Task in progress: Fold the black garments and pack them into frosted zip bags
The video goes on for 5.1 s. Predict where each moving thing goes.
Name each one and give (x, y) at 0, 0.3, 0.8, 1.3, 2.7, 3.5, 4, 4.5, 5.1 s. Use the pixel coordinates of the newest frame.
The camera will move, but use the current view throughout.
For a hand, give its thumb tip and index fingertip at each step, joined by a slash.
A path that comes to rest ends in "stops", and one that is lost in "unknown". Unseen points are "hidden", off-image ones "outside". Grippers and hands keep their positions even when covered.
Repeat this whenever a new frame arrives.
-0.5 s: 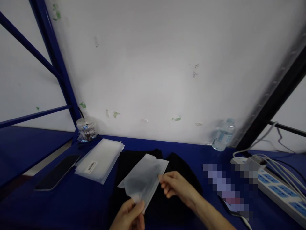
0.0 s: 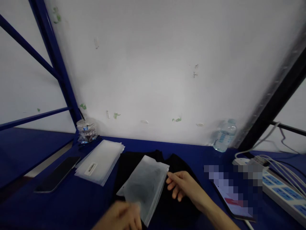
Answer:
frosted zip bag: (144, 187) (144, 185) (126, 165) (105, 158) (100, 160) stops
black garment: (165, 211) (165, 211) (165, 211) (165, 211) (155, 192) (147, 190) (143, 190) (152, 183) (156, 176)
right hand: (166, 170)/(167, 181) (159, 180)/(157, 175) (149, 173)/(154, 179) (147, 193)/(150, 187) (190, 165)/(191, 165) unknown

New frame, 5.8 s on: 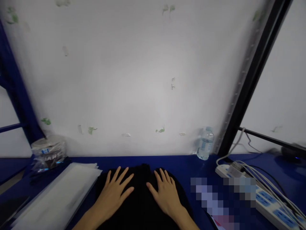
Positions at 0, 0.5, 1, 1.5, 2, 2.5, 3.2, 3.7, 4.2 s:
black garment: (140, 201) (140, 201) (140, 201) (140, 201) (140, 201) (140, 201) (140, 201) (120, 221) (123, 228)
left hand: (132, 188)/(134, 175) (120, 183)/(123, 171) (122, 185)/(124, 173) stops

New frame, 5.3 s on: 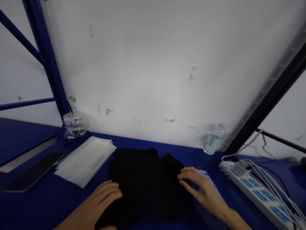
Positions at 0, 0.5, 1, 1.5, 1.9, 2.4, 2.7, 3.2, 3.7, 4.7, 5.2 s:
black garment: (148, 188) (145, 189) (145, 190) (144, 182) (150, 178) (140, 176) (134, 177) (140, 180) (129, 178) (133, 174) (127, 173)
right hand: (181, 182)/(177, 178) (183, 197)/(178, 198) (184, 198)/(182, 197) (173, 157)/(172, 160) (180, 160)/(184, 165) (169, 154)/(168, 155) (152, 164)/(153, 169) (163, 169)/(165, 169) (118, 184)/(125, 171) (135, 174)/(139, 170) (125, 167)/(128, 164)

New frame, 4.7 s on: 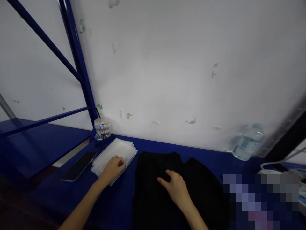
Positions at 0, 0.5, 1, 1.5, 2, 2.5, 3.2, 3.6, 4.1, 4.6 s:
frosted zip bag: (114, 158) (114, 158) (148, 174) (150, 171) (146, 174) (148, 174) (150, 183) stops
black garment: (155, 176) (151, 174) (176, 190) (163, 186) (164, 184) (156, 178) (154, 182) (152, 183) (151, 183) (150, 182)
left hand: (125, 163)/(124, 166) (124, 162)/(123, 166) (166, 190)/(168, 189) (154, 172)/(154, 179) (160, 178)/(163, 181) (161, 178)/(163, 183) (168, 164)/(169, 167) (170, 164)/(170, 169) (167, 158)/(168, 163) (165, 154)/(166, 159)
right hand: (159, 175)/(163, 172) (150, 168)/(152, 166) (180, 182)/(175, 178) (166, 190)/(164, 180) (163, 170)/(162, 176) (155, 177)/(157, 181) (171, 167)/(170, 172) (170, 168)/(170, 174) (158, 188)/(161, 195) (150, 192)/(150, 196)

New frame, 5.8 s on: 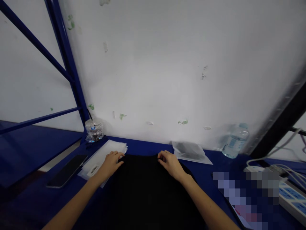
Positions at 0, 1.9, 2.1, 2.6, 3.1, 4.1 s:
black garment: (142, 190) (150, 200) (150, 193) (156, 185) (145, 182) (149, 181)
right hand: (160, 159)/(158, 159) (190, 195)/(186, 198) (179, 166)/(181, 171) (191, 169)/(192, 172) (165, 163)/(164, 162) (163, 170)/(162, 166)

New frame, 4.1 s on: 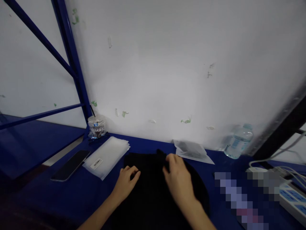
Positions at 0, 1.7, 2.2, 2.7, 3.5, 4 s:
frosted zip bag with barcode label: (107, 157) (132, 177) (140, 167) (141, 170) (138, 175) (138, 178)
black garment: (151, 178) (154, 186) (146, 186) (154, 182) (145, 175) (144, 174)
left hand: (140, 171)/(140, 177) (145, 189)/(149, 184) (139, 170)/(138, 177) (143, 189)/(150, 183) (152, 181)/(152, 185) (154, 188)/(148, 195)
right hand: (165, 168)/(164, 164) (163, 178)/(160, 176) (153, 196)/(149, 179) (158, 175)/(154, 177) (156, 179)/(147, 180) (159, 164)/(160, 170)

